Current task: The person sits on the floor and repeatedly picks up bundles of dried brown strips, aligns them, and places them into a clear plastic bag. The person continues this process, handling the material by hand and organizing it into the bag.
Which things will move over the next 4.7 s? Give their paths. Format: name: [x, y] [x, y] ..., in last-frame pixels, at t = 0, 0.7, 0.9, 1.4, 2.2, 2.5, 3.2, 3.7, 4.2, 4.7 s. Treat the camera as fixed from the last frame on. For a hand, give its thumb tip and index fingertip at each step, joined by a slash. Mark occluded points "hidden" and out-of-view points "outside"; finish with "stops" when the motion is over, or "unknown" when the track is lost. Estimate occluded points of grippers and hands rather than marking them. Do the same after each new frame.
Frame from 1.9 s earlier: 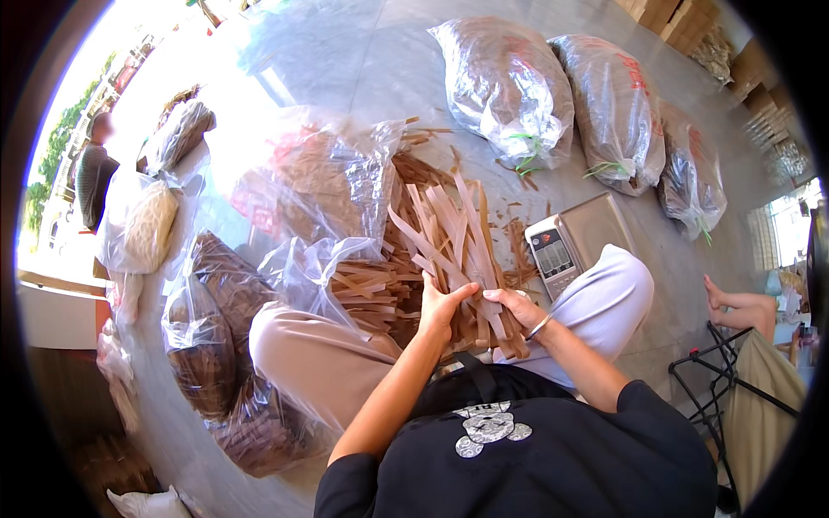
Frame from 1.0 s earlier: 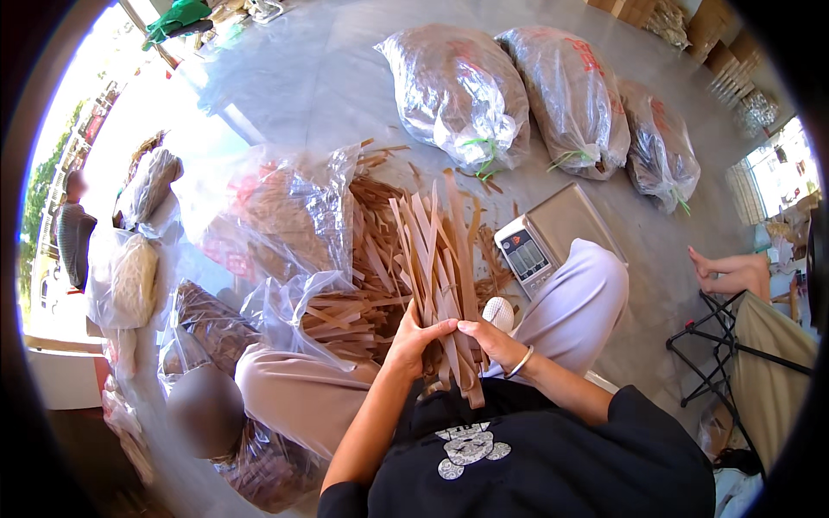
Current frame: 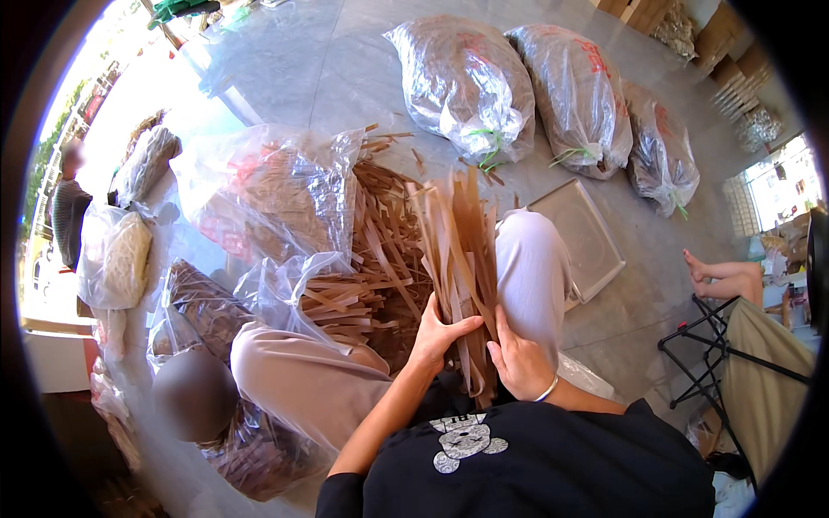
bundle of dried brown strips: [462, 280] [455, 283] [456, 282] [457, 284] [461, 285] [462, 282] [403, 214] [434, 264] [434, 280] [421, 274]
left hand: [480, 319]/[459, 290] [474, 329]/[457, 288] [474, 324]/[457, 288] [473, 329]/[460, 288] [462, 323]/[457, 284] [455, 309]/[460, 276] [367, 213]/[397, 276] [383, 224]/[402, 265] [400, 245]/[394, 270] [353, 150]/[382, 166]
right hand: [492, 346]/[503, 308] [487, 325]/[496, 324] [481, 334]/[486, 332] [473, 297]/[475, 290] [575, 310]/[562, 290] [492, 307]/[452, 290] [397, 241]/[384, 206] [428, 223]/[399, 236] [426, 238]/[401, 250] [422, 243]/[376, 255]

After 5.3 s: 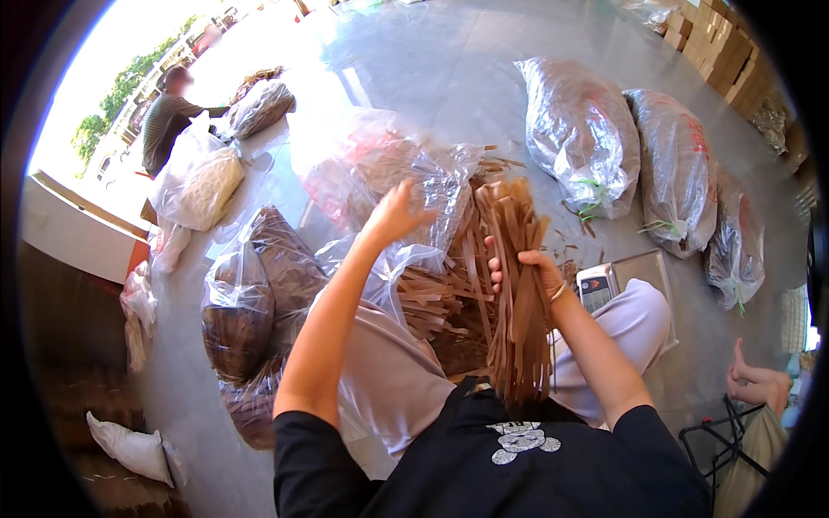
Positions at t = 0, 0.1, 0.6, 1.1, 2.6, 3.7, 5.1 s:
bundle of dried brown strips: [519, 287] [524, 274] [454, 290] [447, 312] [389, 320] [389, 320] hidden
thick bundle of dried brown strips: hidden hidden hidden hidden hidden [470, 256] [447, 260]
small clear plastic bag: [372, 271] [372, 271] [366, 276] [350, 260] [350, 298] [366, 277] [356, 277]
left hand: [433, 211]/[413, 183] [410, 271]/[401, 234] [377, 247]/[375, 251] [392, 260]/[390, 263] [337, 289]/[327, 295] [366, 288]/[362, 267] [437, 270]/[426, 277]
right hand: [522, 255]/[490, 242] [520, 245]/[496, 236] [451, 303]/[445, 277] [436, 314]/[440, 286] [419, 295]/[411, 290] [519, 260]/[520, 261] [452, 281]/[468, 269]

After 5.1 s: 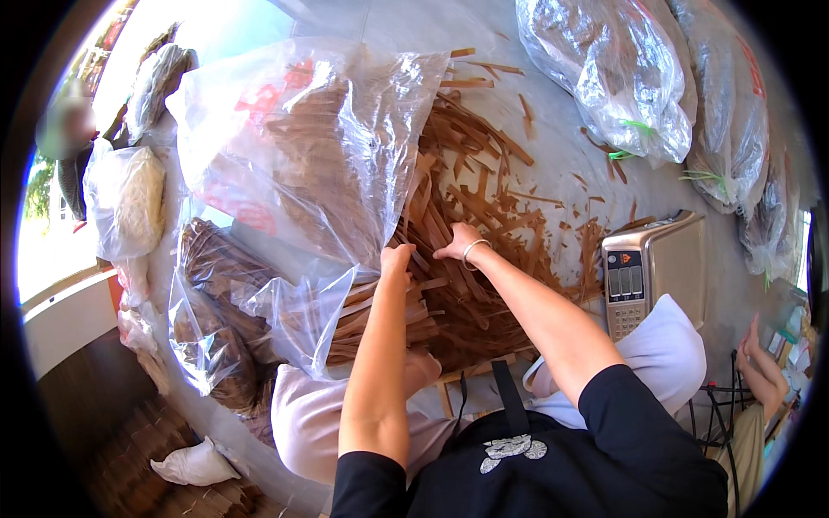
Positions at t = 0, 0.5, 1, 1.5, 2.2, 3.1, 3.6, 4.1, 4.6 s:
thick bundle of dried brown strips: [425, 220] [449, 222] [472, 226] [507, 248] [622, 294] [564, 341] [535, 374] [521, 372] [477, 375]
left hand: [414, 245]/[402, 249] [423, 226]/[427, 232] [436, 229]/[446, 233] [493, 265]/[500, 252] [586, 390]/[541, 288] [524, 410]/[542, 331] [509, 454]/[511, 407] [543, 459]/[513, 365] [475, 434]/[499, 369]
right hand: [435, 259]/[454, 230] [460, 242]/[466, 225] [489, 257]/[485, 240] [534, 322]/[532, 275] [579, 417]/[606, 353] [586, 423]/[589, 343] [541, 461]/[549, 401] [526, 445]/[546, 389] [490, 463]/[528, 400]

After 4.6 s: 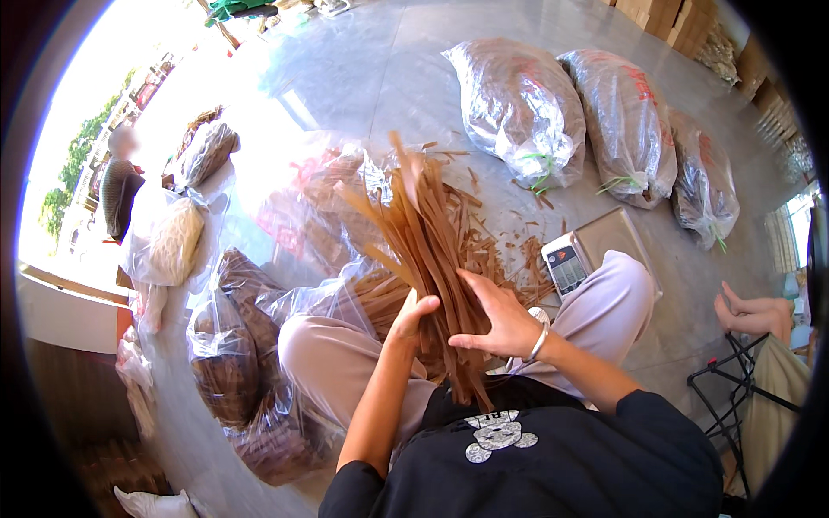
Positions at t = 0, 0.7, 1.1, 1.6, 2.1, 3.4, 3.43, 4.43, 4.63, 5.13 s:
thick bundle of dried brown strips: [435, 272] [398, 248] [371, 239] [333, 239] [326, 248] [434, 270] [438, 269] [446, 305] [434, 309] [415, 318]
small clear plastic bag: [324, 300] [324, 300] [324, 300] [324, 300] [324, 300] [324, 300] [324, 300] [309, 311] [321, 316] [316, 313]
left hand: [436, 297]/[451, 272] [388, 255]/[423, 229] [352, 255]/[389, 214] [311, 257]/[342, 212] [310, 282]/[344, 225] [434, 275]/[471, 314] [433, 275]/[469, 314] [345, 278]/[334, 272] [323, 281]/[321, 284] [327, 275]/[326, 278]
right hand: [456, 342]/[468, 270] [437, 317]/[438, 230] [481, 318]/[476, 257] [562, 315]/[547, 301] [490, 319]/[485, 318] [457, 289]/[425, 273] [455, 285]/[427, 275] [443, 288]/[436, 305] [429, 298]/[426, 314] [403, 316]/[409, 327]

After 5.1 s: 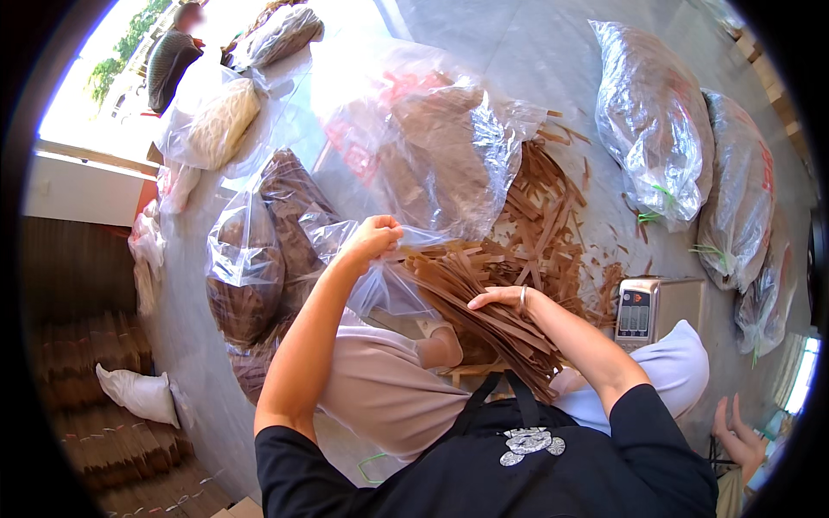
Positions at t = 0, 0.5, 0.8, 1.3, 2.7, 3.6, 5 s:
thick bundle of dried brown strips: [482, 311] [460, 321] [460, 306] [434, 328] [375, 270] [401, 275] [401, 275]
small clear plastic bag: [374, 272] [349, 264] [349, 279] [346, 281] [339, 267] [354, 269] [390, 243]
left hand: [402, 230]/[399, 234] [423, 258]/[421, 252] [390, 277]/[386, 264] [405, 263]/[396, 260] [322, 259]/[300, 260] [330, 274]/[306, 278] [367, 263]/[349, 259]
right hand: [471, 305]/[468, 314] [438, 318]/[438, 315] [444, 295]/[441, 298] [405, 321]/[405, 289] [445, 262]/[451, 250] [541, 272]/[540, 273] [541, 245]/[541, 247]

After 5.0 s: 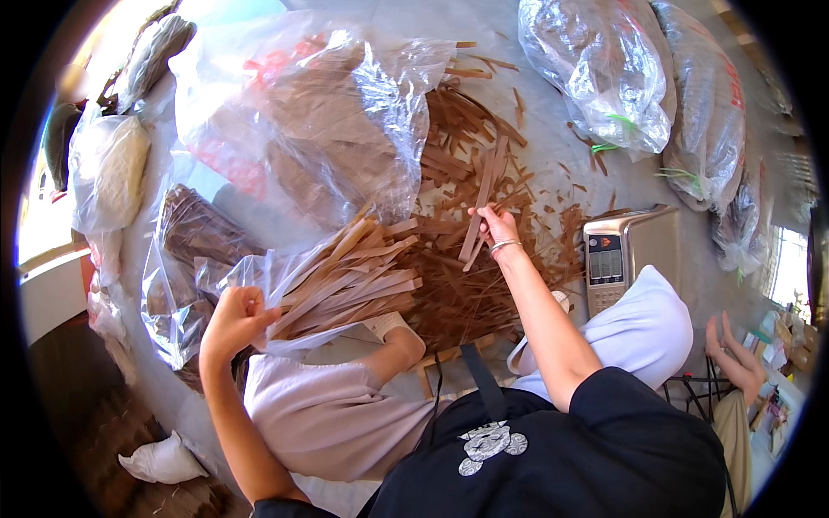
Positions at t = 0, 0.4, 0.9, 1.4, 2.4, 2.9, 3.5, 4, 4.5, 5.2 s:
small clear plastic bag: [288, 293] [289, 314] [278, 324] [286, 302] [274, 289] [273, 290] [281, 314] stops
few loose brown strips: [486, 207] [449, 208] [363, 283] [344, 276] hidden hidden hidden hidden hidden hidden
thin bundle of dried brown strips: hidden hidden hidden hidden [381, 209] [438, 217] [493, 215] [545, 252] [536, 277] [483, 330]
left hand: [277, 315]/[255, 322] [285, 308]/[271, 316] [307, 325]/[300, 331] [261, 334]/[258, 339] [239, 349]/[239, 354] [244, 342]/[244, 346] [295, 299]/[292, 293] [443, 285]/[414, 239] [494, 311]/[506, 240] [507, 299]/[502, 258]
right hand: [481, 207]/[482, 208] [438, 195]/[419, 212] [324, 306]/[323, 303] [456, 230]/[448, 224] [405, 228]/[377, 196] [413, 224]/[398, 202] [488, 232]/[480, 210] [551, 280]/[533, 243] [578, 336]/[564, 274] [494, 397]/[515, 345]

